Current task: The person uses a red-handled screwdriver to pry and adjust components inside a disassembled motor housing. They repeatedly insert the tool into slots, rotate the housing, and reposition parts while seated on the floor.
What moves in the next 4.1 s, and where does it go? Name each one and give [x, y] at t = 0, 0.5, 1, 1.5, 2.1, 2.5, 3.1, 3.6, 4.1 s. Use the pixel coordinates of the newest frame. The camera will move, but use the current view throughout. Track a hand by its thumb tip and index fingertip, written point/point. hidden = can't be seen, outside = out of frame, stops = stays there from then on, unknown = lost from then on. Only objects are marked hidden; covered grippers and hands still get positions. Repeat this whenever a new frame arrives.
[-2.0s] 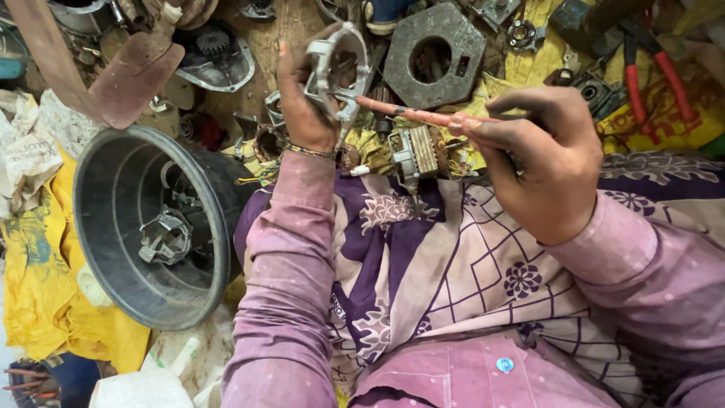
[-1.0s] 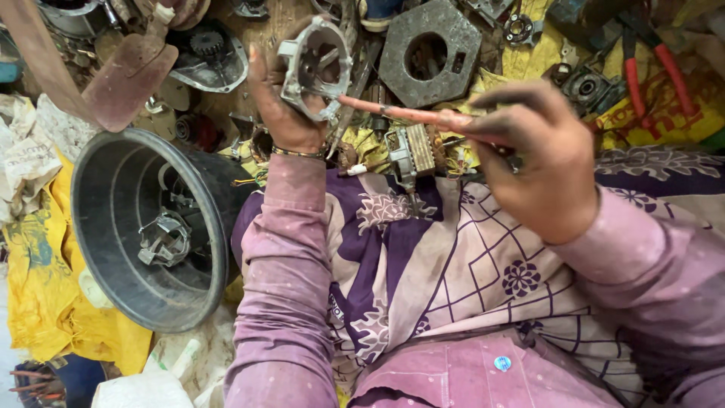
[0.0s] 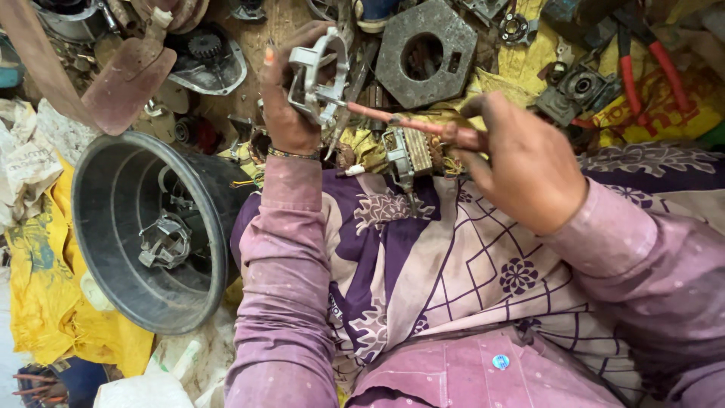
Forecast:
red-handled screwdriver: [428, 128] [459, 138] [451, 147] [444, 145] [466, 150] [462, 162] [496, 111] [554, 78] [503, 114]
empty grey metal motor end housing: [319, 77] [377, 91] [374, 98] [397, 99] [431, 129] [434, 131] [427, 123] [417, 114] [426, 118]
left hand: [270, 57]/[321, 36] [360, 74]/[387, 58] [342, 83]/[388, 62] [369, 89]/[407, 72] [380, 76]/[442, 90] [392, 77]/[452, 94] [384, 71]/[436, 82] [372, 66]/[426, 74] [394, 72]/[440, 79]
right hand: [458, 144]/[471, 118] [449, 144]/[460, 125] [443, 150]/[452, 135] [442, 147]/[448, 135] [439, 154]/[430, 126] [440, 160]/[427, 138] [457, 108]/[472, 104] [492, 82]/[505, 65] [457, 118]/[460, 102]

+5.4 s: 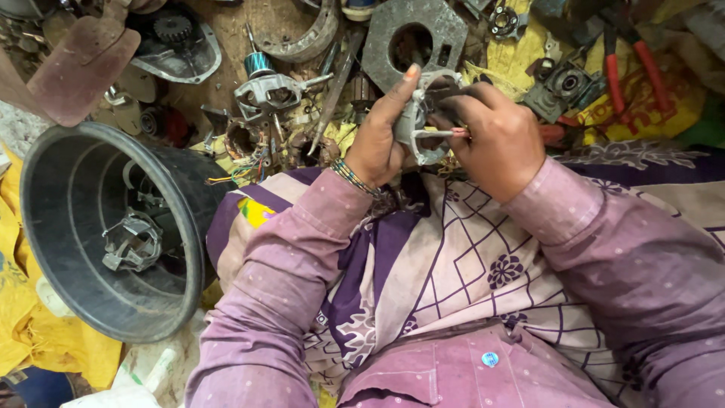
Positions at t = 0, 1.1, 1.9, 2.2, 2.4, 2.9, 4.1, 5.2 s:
red-handled screwdriver: [470, 133] [466, 132] [465, 137] [480, 136] [472, 130] [474, 134] [469, 136] [548, 70]
empty grey metal motor end housing: [428, 117] [430, 119] [428, 117] [427, 119] [426, 117] [427, 118] [427, 121] [73, 255]
left hand: [408, 74]/[448, 81] [416, 76]/[447, 82] [409, 73]/[444, 76] [412, 74]/[446, 79] [410, 73]/[444, 79] [413, 75]/[444, 79] [412, 76]/[443, 81] [117, 80]/[169, 60]
right hand: [443, 125]/[446, 105] [446, 130]/[442, 107] [447, 133]/[439, 104] [444, 128]/[441, 105] [447, 131]/[441, 102] [448, 130]/[439, 101] [446, 133]/[435, 111] [497, 61]/[510, 61]

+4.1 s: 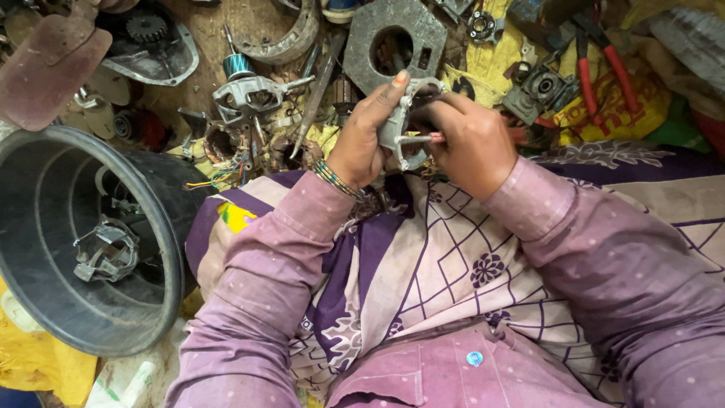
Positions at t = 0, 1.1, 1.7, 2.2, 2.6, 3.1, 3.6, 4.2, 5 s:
red-handled screwdriver: [451, 137] [525, 74] [512, 70] [532, 57] [524, 62] [440, 116] [441, 108] [482, 83] [482, 115]
empty grey metal motor end housing: [410, 122] [42, 263] [107, 257] stops
square stator with copper windings: hidden [397, 148] [402, 146] [355, 63] [382, 55] [375, 50] [384, 59] stops
rotor and shaft in metal housing: hidden [376, 155] [383, 149] [326, 95] [362, 85] [358, 82] [364, 81] [384, 67] [361, 70]
left hand: [394, 78]/[425, 83] [89, 79]/[145, 60] [391, 174]/[384, 124] [369, 117]/[316, 45] [391, 106]/[334, 18] [366, 109]/[331, 64] [367, 72]/[329, 98] [355, 47]/[347, 66] [291, 57]/[308, 76]
right hand: [429, 134]/[418, 113] [477, 65]/[489, 64] [468, 67]/[483, 62] [482, 47]/[493, 49] [477, 61]/[493, 56] [412, 126]/[419, 103] [425, 109]/[437, 119] [456, 68]/[465, 97] [444, 99]/[443, 123]

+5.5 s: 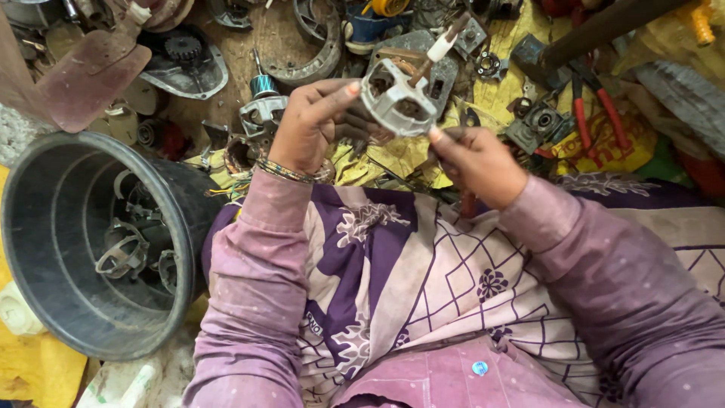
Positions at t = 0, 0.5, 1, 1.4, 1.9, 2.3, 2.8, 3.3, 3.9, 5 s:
red-handled screwdriver: [469, 181] [481, 182] [468, 160] [462, 171] [500, 165] [517, 121] [462, 135] [413, 155] [419, 147] [425, 149]
rotor and shaft in metal housing: [400, 96] [417, 102] [415, 90] [409, 109] [342, 83] [319, 78] [291, 74] [306, 81] [334, 92] [342, 101]
left hand: [351, 90]/[368, 93] [368, 127]/[384, 82] [396, 115]/[396, 73] [336, 69]/[409, 79] [308, 69]/[339, 43] [274, 63]/[300, 29] [238, 49]/[259, 37] [259, 53]/[278, 40] [305, 72]/[317, 57] [310, 69]/[328, 65]
right hand: [435, 135]/[436, 161] [472, 120]/[476, 161] [450, 118]/[436, 144] [446, 134]/[435, 148] [468, 106]/[467, 105] [514, 60]/[482, 71] [468, 147]/[460, 104] [459, 186]/[445, 155] [453, 166]/[435, 147] [451, 168]/[441, 145]

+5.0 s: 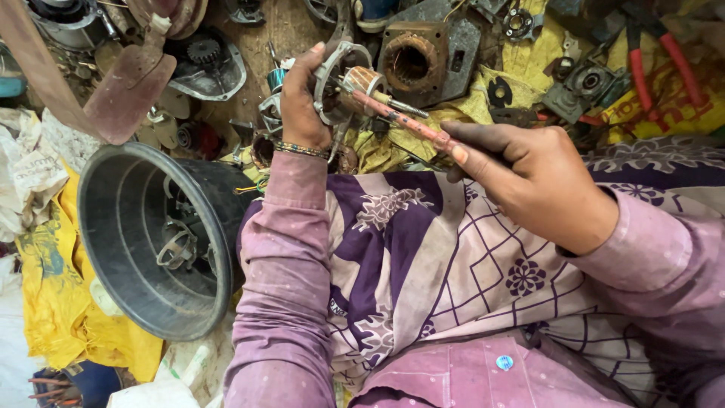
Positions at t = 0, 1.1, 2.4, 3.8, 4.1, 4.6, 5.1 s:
red-handled screwdriver: [431, 134] [441, 131] [434, 133] [426, 146] [447, 129] stops
left hand: [309, 55]/[329, 46] [314, 57]/[332, 51] [326, 60]/[352, 53] [311, 52]/[348, 45] [305, 48]/[329, 42] [318, 54]/[332, 52] [322, 54]/[340, 54]
right hand: [461, 154]/[451, 126] [465, 146]/[450, 121] [460, 161]/[452, 127] [452, 159]/[439, 132] [478, 137]/[460, 116] [471, 138]/[455, 119] [468, 133]/[454, 116]

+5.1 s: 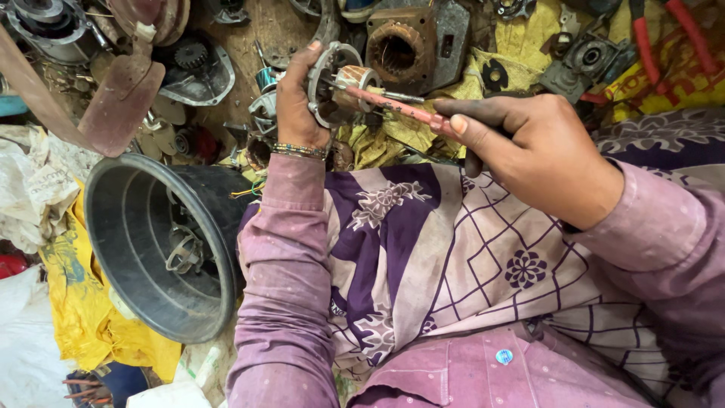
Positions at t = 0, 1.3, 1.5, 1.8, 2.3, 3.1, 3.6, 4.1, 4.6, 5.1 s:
red-handled screwdriver: [431, 119] [425, 126] [427, 117] [433, 114] [437, 110] [439, 113] [442, 108] [435, 112] [421, 118] [422, 121]
rotor and shaft in metal housing: [342, 86] [344, 89] [337, 85] [339, 84] [336, 84] [341, 86] [332, 85] [338, 90] [319, 72] [324, 71]
left hand: [307, 48]/[326, 46] [311, 54]/[334, 51] [299, 51]/[324, 45] [304, 57]/[323, 39] [299, 55]/[316, 36] [307, 55]/[325, 37] [296, 51]/[312, 46] [302, 55]/[319, 53] [272, 51]/[295, 26] [273, 55]/[297, 21]
right hand: [455, 123]/[442, 105] [442, 155]/[433, 119] [437, 151]/[432, 99] [452, 137]/[458, 109] [457, 128]/[451, 81] [469, 133]/[447, 97] [475, 142]/[458, 107] [463, 130]/[454, 106] [466, 125]/[433, 120] [465, 134]/[430, 124]

